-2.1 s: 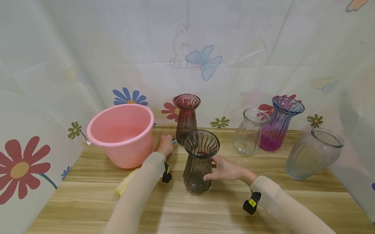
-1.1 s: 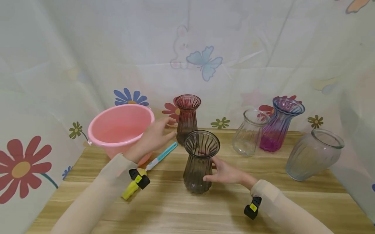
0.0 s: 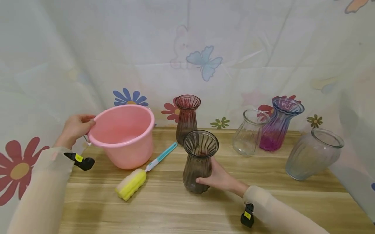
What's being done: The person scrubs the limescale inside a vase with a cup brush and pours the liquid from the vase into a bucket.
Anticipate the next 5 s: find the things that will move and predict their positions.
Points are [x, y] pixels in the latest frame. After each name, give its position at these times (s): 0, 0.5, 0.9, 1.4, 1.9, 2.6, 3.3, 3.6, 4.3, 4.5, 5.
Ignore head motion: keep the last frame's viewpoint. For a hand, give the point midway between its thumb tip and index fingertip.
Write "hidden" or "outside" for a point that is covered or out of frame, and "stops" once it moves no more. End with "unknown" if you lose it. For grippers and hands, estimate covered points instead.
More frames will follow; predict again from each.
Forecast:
smoky gray ribbed glass vase: [199, 163] [190, 157] [177, 137] [176, 120] [168, 106] [168, 110] [173, 118] [173, 122] [192, 143] [195, 147] [203, 149]
left hand: [102, 117] [102, 119] [102, 119] [102, 119] [102, 119] [102, 118] [115, 108] [149, 117] [189, 145] [192, 147] [199, 147]
right hand: [201, 160] [193, 155] [186, 140] [177, 121] [168, 106] [169, 106] [176, 119] [184, 127] [195, 144] [198, 147] [206, 148]

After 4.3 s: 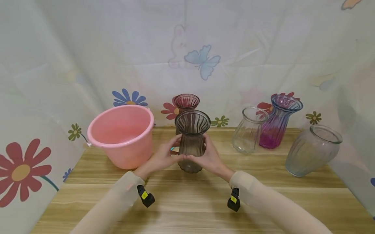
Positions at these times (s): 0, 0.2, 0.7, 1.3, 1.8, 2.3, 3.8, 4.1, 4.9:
smoky gray ribbed glass vase: [192, 142] [195, 145] [203, 148] [214, 138] [215, 126] [214, 121] stops
small clear glass vase: [248, 131] [248, 131] [248, 131] [248, 131] [248, 131] [248, 131] [248, 131] [248, 130] [243, 138]
left hand: [188, 144] [191, 146] [199, 146] [209, 140] [203, 149] [201, 151] [204, 153] [207, 154] [219, 150]
right hand: [194, 143] [198, 146] [206, 147] [215, 138] [220, 128] [218, 122] [256, 127] [252, 129] [248, 133]

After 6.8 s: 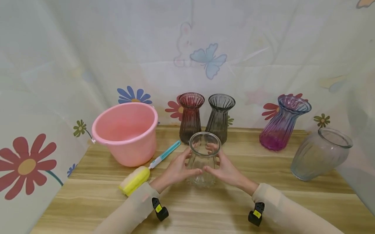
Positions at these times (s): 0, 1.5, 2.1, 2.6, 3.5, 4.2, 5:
yellow sponge cup brush with teal handle: [151, 167] hidden [167, 153] [158, 151] [150, 132] [168, 121] [194, 130]
left hand: [203, 156] [182, 140] [190, 136] [180, 113] [115, 98] [115, 95] [177, 89]
right hand: [207, 155] [208, 160] [208, 160] stops

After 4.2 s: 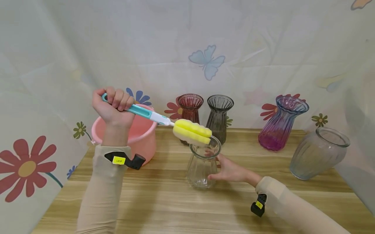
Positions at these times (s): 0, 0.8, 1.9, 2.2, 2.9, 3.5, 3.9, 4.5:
yellow sponge cup brush with teal handle: [167, 122] [192, 131] [204, 153] [204, 150] [204, 137] [206, 155] [207, 155] [208, 151]
left hand: [115, 96] [176, 90] [204, 117] [205, 112] [205, 97] [210, 121] [213, 122] [212, 113]

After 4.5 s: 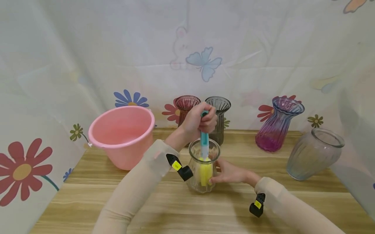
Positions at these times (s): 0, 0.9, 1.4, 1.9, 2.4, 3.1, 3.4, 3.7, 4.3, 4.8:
yellow sponge cup brush with teal handle: [205, 152] [205, 153] [205, 158] [204, 156] [202, 133] [203, 157] [203, 157] [203, 157] [201, 142] [203, 144]
left hand: [209, 114] [207, 116] [211, 124] [210, 119] [206, 90] [207, 123] [209, 124] [208, 124] [203, 102] [208, 105]

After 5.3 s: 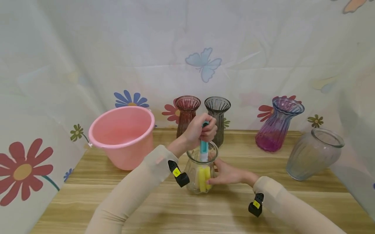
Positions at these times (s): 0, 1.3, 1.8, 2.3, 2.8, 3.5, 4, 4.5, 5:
yellow sponge cup brush with teal handle: [204, 158] [202, 137] [204, 157] [205, 157] [205, 146] [206, 143] [205, 157] [205, 157] [200, 144]
left hand: [210, 124] [206, 96] [210, 123] [210, 124] [210, 107] [207, 103] [210, 124] [210, 123] [195, 107]

